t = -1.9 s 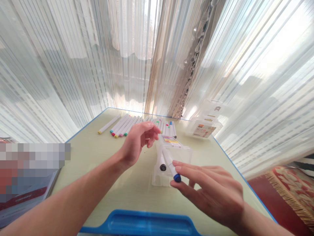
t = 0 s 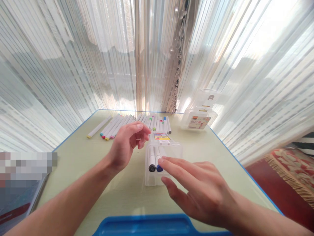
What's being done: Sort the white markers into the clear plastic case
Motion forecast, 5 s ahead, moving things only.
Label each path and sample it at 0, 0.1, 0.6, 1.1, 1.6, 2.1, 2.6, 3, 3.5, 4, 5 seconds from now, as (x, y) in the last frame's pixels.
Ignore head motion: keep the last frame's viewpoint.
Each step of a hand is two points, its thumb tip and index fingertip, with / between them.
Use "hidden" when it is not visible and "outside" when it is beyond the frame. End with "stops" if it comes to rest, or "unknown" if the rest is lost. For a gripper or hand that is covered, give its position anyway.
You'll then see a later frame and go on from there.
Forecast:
white marker with turquoise ends: hidden hidden hidden hidden (140, 127) (140, 127) (140, 127) (140, 126) (138, 127) (163, 122) (174, 120)
left hand: (144, 126)/(150, 134) (144, 126)/(150, 134) (144, 126)/(150, 133) (144, 127)/(150, 134) (138, 124)/(140, 130) (136, 129)/(137, 128) (139, 134)/(137, 131) (138, 135)/(138, 130) (135, 134)/(135, 127) (149, 128)/(148, 124) (145, 113)/(151, 115)
right hand: (168, 179)/(160, 164) (167, 179)/(160, 164) (171, 179)/(164, 165) (204, 172)/(194, 183) (181, 133)/(183, 143) (178, 137)/(179, 144) (172, 132)/(172, 137) (168, 130)/(166, 129) (172, 130)/(169, 129) (176, 119)/(174, 114) (210, 122)/(197, 122)

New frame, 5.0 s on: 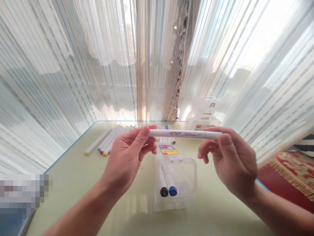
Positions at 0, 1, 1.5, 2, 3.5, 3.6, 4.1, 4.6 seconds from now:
white marker with turquoise ends: (184, 134) (180, 134) (180, 135) stops
left hand: (154, 128)/(159, 128) (148, 133)/(154, 130) (149, 133)/(152, 131) stops
right hand: (224, 135)/(209, 134) (215, 133)/(206, 136) (215, 133)/(205, 135) (215, 133)/(205, 135) (210, 133)/(204, 136) stops

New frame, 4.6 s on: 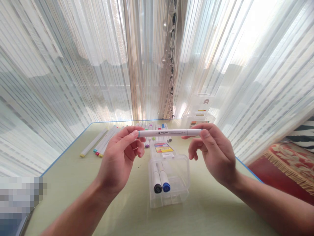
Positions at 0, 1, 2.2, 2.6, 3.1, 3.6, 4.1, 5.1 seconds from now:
left hand: (140, 131)/(144, 132) (139, 131)/(143, 132) (140, 129)/(144, 132) (140, 130)/(144, 133) (141, 130)/(145, 132) (141, 132)/(144, 132) (142, 133)/(144, 132) (151, 135)/(148, 135)
right hand: (201, 129)/(195, 132) (203, 129)/(194, 133) (201, 129)/(194, 132) (201, 129)/(193, 132) (199, 130)/(193, 133) (199, 131)/(192, 132) (196, 132)/(191, 132) (191, 134)/(194, 135)

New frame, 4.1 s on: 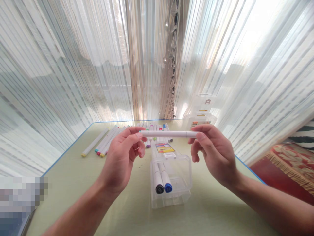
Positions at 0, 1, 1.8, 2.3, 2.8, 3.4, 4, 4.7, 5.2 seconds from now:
left hand: (144, 133)/(145, 132) (153, 135)/(149, 135) (143, 129)/(148, 133) (144, 130)/(147, 133) (143, 130)/(146, 133) stops

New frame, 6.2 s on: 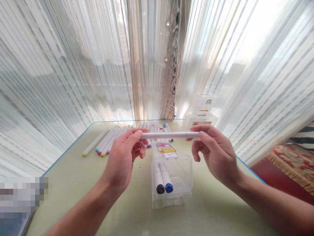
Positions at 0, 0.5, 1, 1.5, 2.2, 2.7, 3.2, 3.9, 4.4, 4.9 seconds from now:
white marker with turquoise ends: (171, 135) (169, 135) (168, 135) (167, 135) (159, 137) (162, 138) (161, 137) (161, 136) (162, 136) (163, 138)
left hand: (145, 131)/(149, 134) (145, 134)/(147, 134) (143, 134)/(146, 134) (142, 134)/(146, 134) (152, 137)/(152, 131) (157, 141)/(158, 131) (154, 138)/(156, 132) (144, 134)/(144, 133) stops
right hand: (199, 132)/(192, 132) (198, 133)/(191, 133) (195, 133)/(190, 133) (194, 133)/(190, 133) (177, 146)/(176, 145) (176, 145)/(173, 145) (177, 144)/(174, 143) (184, 146)/(179, 136) (186, 150)/(177, 133) (185, 147)/(178, 137)

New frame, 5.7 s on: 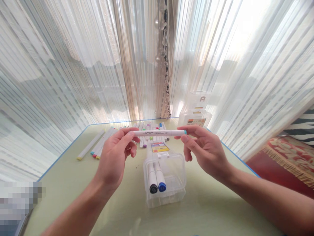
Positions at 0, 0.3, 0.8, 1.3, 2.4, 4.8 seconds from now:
white marker with turquoise ends: (159, 133) (162, 132) (163, 133) (163, 132) (164, 134) (202, 184)
left hand: (137, 132)/(140, 132) (138, 132)/(141, 132) (138, 133)/(141, 133) (139, 133)/(141, 134) (139, 132)/(142, 135) (132, 131)/(142, 140)
right hand: (182, 135)/(178, 132) (183, 133)/(179, 131) (183, 134)/(180, 131) (184, 134)/(180, 131) (185, 134)/(181, 129) (203, 182)/(196, 182)

